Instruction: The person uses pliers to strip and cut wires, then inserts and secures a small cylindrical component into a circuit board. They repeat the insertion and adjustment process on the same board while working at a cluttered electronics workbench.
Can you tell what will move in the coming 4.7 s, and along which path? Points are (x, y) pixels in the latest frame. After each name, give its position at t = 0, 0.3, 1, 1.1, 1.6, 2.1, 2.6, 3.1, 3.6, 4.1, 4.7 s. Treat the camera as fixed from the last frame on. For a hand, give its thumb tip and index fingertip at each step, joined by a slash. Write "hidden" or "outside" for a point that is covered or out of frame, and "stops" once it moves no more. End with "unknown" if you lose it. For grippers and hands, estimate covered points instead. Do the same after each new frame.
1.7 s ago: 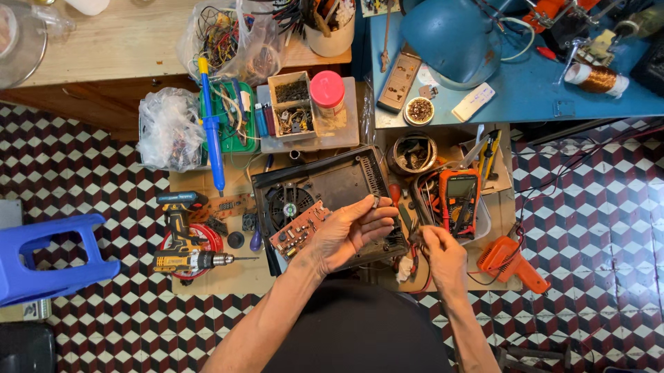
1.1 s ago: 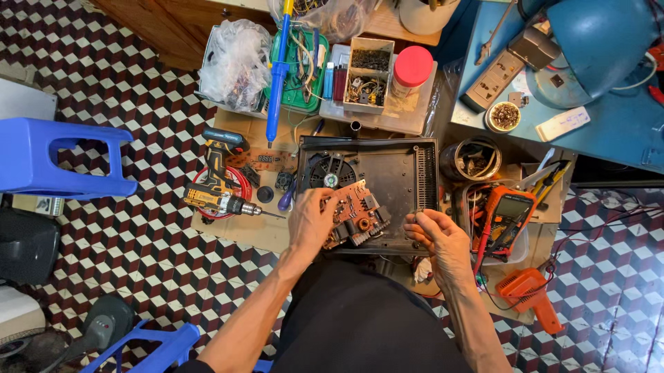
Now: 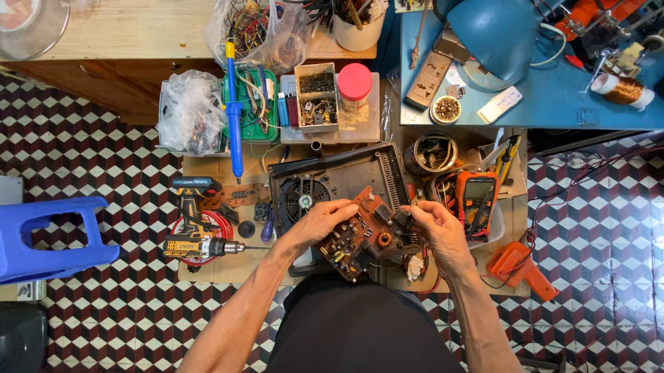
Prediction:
brown circuit board: (360, 234) (367, 262) (372, 277) stops
small cylindrical component: (403, 209) (419, 233) (408, 265) (406, 266) (408, 260) (409, 257) (406, 254) stops
left hand: (355, 209)/(361, 212) (379, 229)/(387, 230) (390, 249)/(397, 248) stops
right hand: (417, 210)/(410, 207) (434, 240)/(426, 229) (417, 279)/(415, 264) (417, 281)/(415, 265) (418, 273)/(416, 261) (421, 261)/(417, 254) (418, 260)/(413, 253) (406, 265)/(404, 249) stops

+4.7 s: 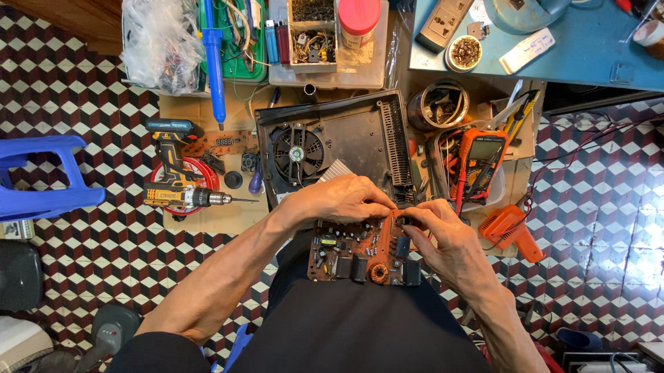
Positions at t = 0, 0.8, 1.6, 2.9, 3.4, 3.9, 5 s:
small cylindrical component: (402, 221) (402, 218) (408, 210) (423, 203) (406, 223) stops
right hand: (406, 233)/(404, 213) (410, 231)/(408, 212) (411, 225)/(413, 205) (428, 225)/(431, 205) (413, 236)/(412, 215) stops

